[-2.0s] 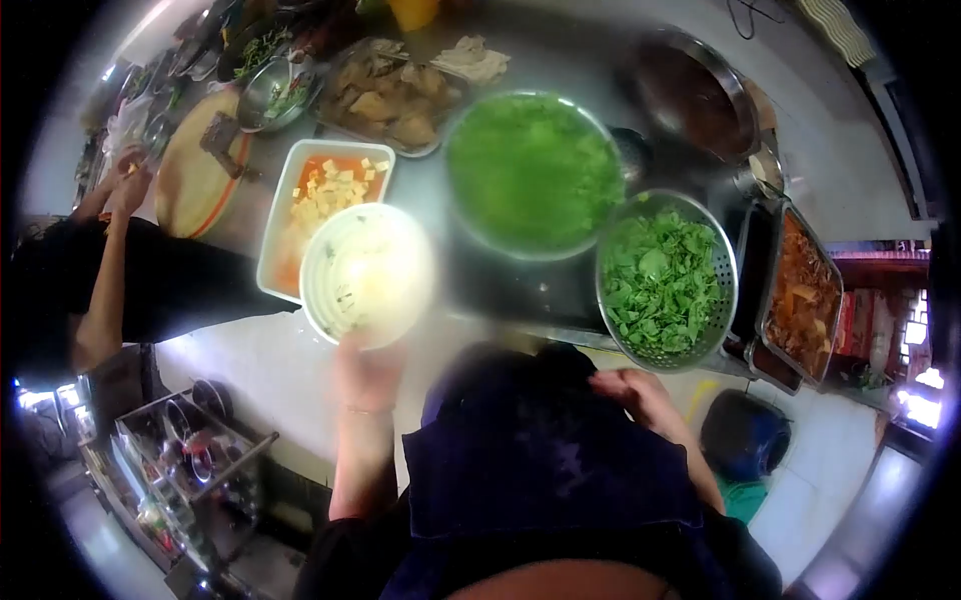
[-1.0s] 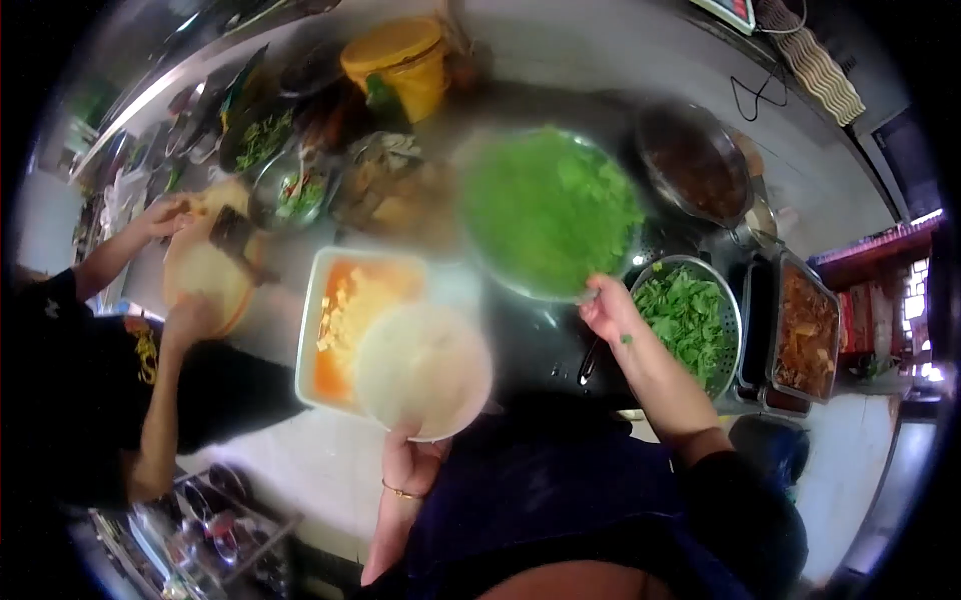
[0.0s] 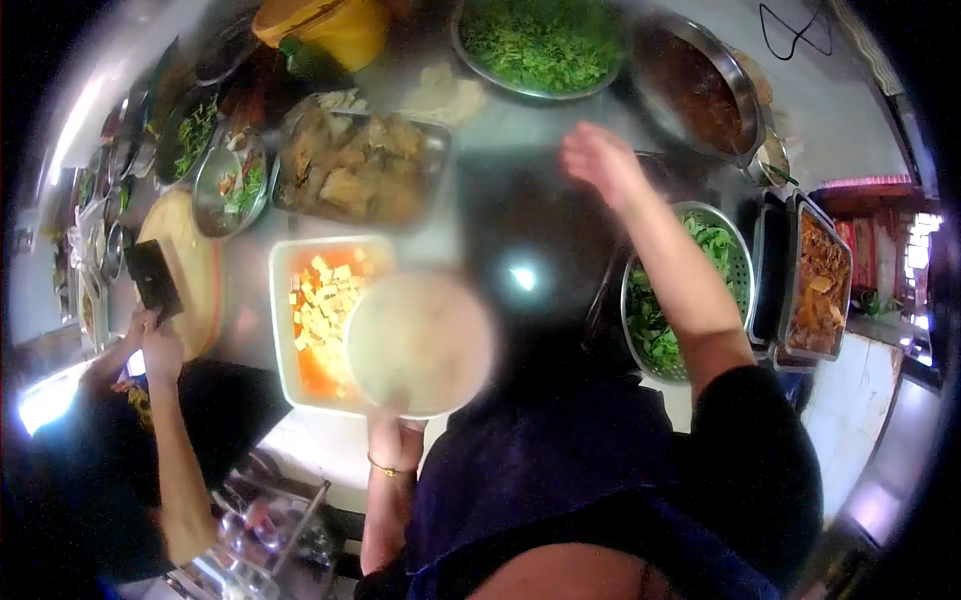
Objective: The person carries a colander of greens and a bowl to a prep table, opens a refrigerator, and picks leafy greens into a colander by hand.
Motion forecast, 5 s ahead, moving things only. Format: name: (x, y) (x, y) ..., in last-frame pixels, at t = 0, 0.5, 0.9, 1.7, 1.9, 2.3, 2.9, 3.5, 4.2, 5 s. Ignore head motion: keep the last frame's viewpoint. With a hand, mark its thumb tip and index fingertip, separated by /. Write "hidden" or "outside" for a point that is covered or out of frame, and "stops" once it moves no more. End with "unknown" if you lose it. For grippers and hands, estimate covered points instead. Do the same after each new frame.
white patterned bowl: (420, 343) (432, 413) (436, 427) (469, 383) (474, 379) (471, 352) (481, 347) (507, 251) stops
beige wiping cloth: (444, 94) (444, 94) (470, 109) (571, 172) (575, 173) (550, 230) (556, 217) (601, 274) (611, 226) (618, 244)
steel colander of leafy greens: (688, 292) (688, 292) (688, 292) (688, 292) (688, 292) (688, 292) (688, 292) (688, 292) (747, 210) (762, 200)
left hand: (403, 397)/(402, 369) (431, 453)/(419, 426) (439, 467)/(427, 442) (443, 423)/(433, 391) (448, 419)/(440, 385) (466, 397)/(455, 357) (463, 383)/(459, 351) (600, 308)/(605, 268) (649, 273)/(647, 242) (674, 290)/(677, 266)
right hand: (586, 137)/(577, 132) (462, 125)/(438, 106) (493, 121)/(486, 92) (548, 221)/(570, 170) (552, 220)/(574, 172) (566, 264)/(557, 236) (547, 277)/(540, 256) (729, 364)/(715, 373) (781, 303)/(772, 290) (790, 291)/(782, 277)

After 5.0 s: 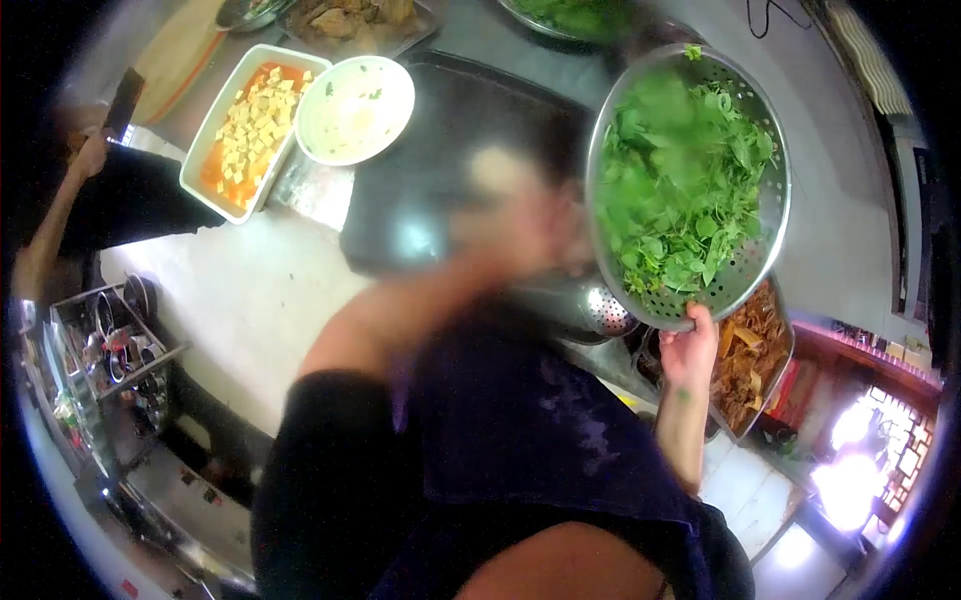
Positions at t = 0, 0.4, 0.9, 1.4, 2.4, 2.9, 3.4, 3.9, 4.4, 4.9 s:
beige wiping cloth: (503, 178) (510, 153) (484, 180) (473, 226) (469, 194) stops
steel colander of leafy greens: (688, 187) (688, 198) (678, 191) (559, 171) (569, 215) stops
handful of leafy green sprigs: hidden hidden hidden hidden hidden hidden (524, 246) (458, 296) (501, 297) (512, 313)
left hand: (547, 255)/(562, 231) (519, 187)/(503, 145) (451, 202)/(452, 182) (460, 184)/(465, 179) (489, 269)/(478, 211) (468, 243)/(451, 202) (503, 233)/(518, 225) (444, 259)/(463, 265) (493, 269)/(532, 260) (507, 274)/(544, 278)
right hand: (691, 304)/(688, 290) (691, 305)/(685, 296) (692, 307)/(690, 294) (601, 260)/(589, 265) (575, 180)/(575, 179) (561, 196)/(566, 194) (659, 204)/(659, 197) (598, 203)/(604, 201) (534, 320)/(532, 316) (529, 323)/(521, 301)

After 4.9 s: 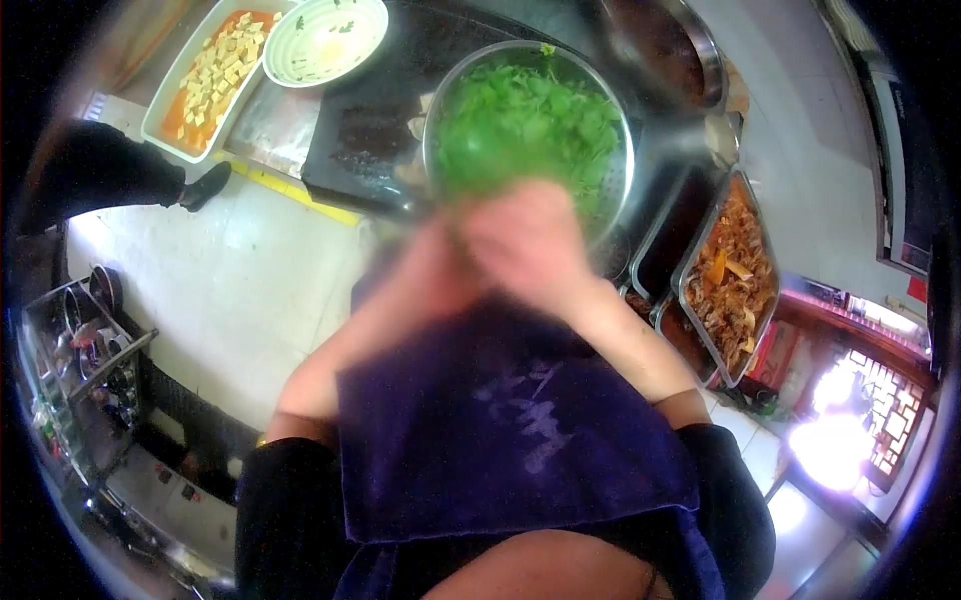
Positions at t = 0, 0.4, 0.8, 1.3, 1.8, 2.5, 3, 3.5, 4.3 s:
handful of leafy green sprigs: (463, 240) (432, 270) (441, 272) (472, 261) (469, 261) (511, 244) (504, 251) (522, 227) (532, 234)
left hand: (456, 198)/(497, 202) (446, 239)/(449, 221) (458, 230)/(472, 210) (484, 236)/(486, 237) (482, 219)/(485, 242) (527, 199)/(537, 191) (527, 235)/(533, 214) (524, 179)/(543, 173) (539, 197)/(549, 179)
right hand: (482, 248)/(470, 222) (515, 132)/(514, 127) (508, 218)/(511, 212) (575, 159)/(592, 135) (596, 150)/(602, 139) (584, 187)/(585, 180) (604, 153)/(605, 147) (552, 230)/(558, 216) (644, 149)/(637, 142)

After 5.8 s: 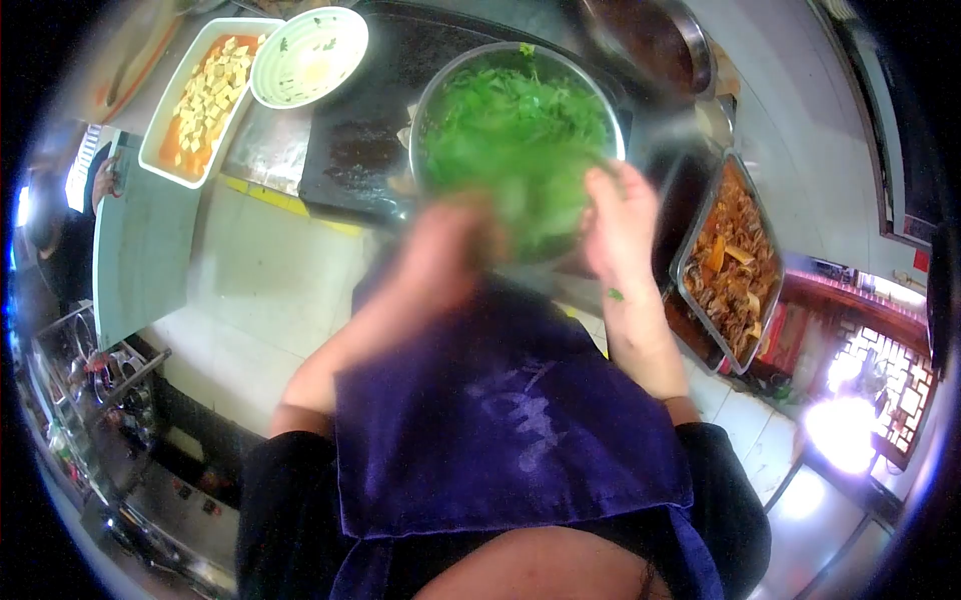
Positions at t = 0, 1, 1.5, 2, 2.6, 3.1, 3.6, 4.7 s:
handful of leafy green sprigs: (493, 237) (469, 240) (441, 254) (470, 249) (503, 235) (516, 231) (529, 229) (369, 186)
left hand: (473, 210)/(476, 198) (459, 237)/(463, 225) (440, 245)/(441, 229) (468, 220)/(472, 205) (503, 203)/(507, 189) (493, 218)/(500, 204) (523, 182)/(516, 170) (368, 169)/(366, 158)
right hand: (596, 167)/(596, 160) (527, 223)/(534, 219) (509, 177)/(514, 164) (537, 171)/(545, 157) (581, 175)/(580, 149) (603, 132)/(594, 120) (554, 167)/(548, 158) (553, 185)/(543, 169)

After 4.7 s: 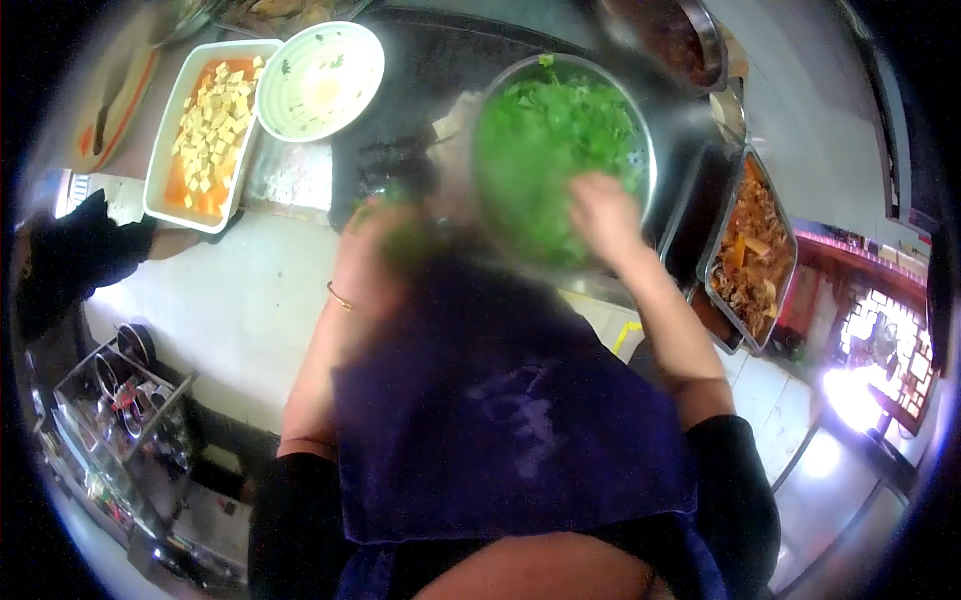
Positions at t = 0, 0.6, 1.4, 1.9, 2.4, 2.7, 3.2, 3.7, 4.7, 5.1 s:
handful of leafy green sprigs: (405, 240) (454, 216) (392, 199) (424, 217) (437, 226) (422, 214) (428, 218) (428, 212) (436, 232) (422, 217)
left hand: (403, 223)/(397, 210) (440, 186)/(450, 173) (388, 171)/(386, 166) (437, 192)/(451, 174) (430, 191)/(442, 182) (407, 194)/(417, 186) (411, 186)/(426, 183) (415, 176)/(426, 181) (444, 195)/(459, 185) (419, 194)/(426, 195)
right hand: (579, 206)/(568, 191) (528, 166)/(551, 151) (525, 146)/(528, 139) (563, 159)/(562, 152) (523, 162)/(530, 132) (505, 185)/(497, 153) (646, 158)/(652, 138) (611, 168)/(615, 152) (473, 216)/(467, 199) (521, 133)/(528, 127)

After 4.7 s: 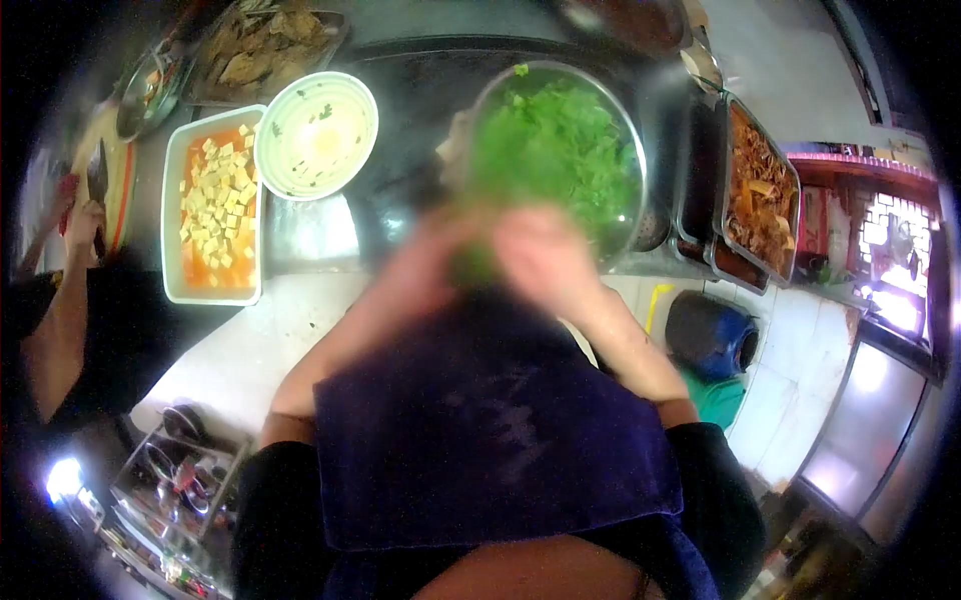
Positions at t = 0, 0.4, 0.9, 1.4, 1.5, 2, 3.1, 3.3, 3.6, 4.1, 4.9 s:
handful of leafy green sprigs: (473, 261) (450, 245) (485, 244) (466, 240) (474, 246) (473, 254) (465, 254) (463, 253) (498, 234) (506, 217) (452, 228)
left hand: (470, 223)/(480, 209) (441, 225)/(447, 224) (489, 215)/(490, 200) (457, 218)/(462, 203) (457, 223)/(458, 208) (457, 233)/(453, 219) (463, 239)/(459, 224) (466, 233)/(470, 207) (513, 201)/(529, 168) (521, 181)/(529, 161) (450, 197)/(459, 187)
right hand: (505, 239)/(496, 225) (520, 144)/(524, 136) (565, 161)/(560, 146) (545, 142)/(565, 114) (518, 175)/(520, 148) (547, 137)/(570, 123) (634, 110)/(622, 96) (661, 109)/(623, 88) (640, 122)/(612, 96) (510, 226)/(516, 175) (589, 118)/(586, 113)

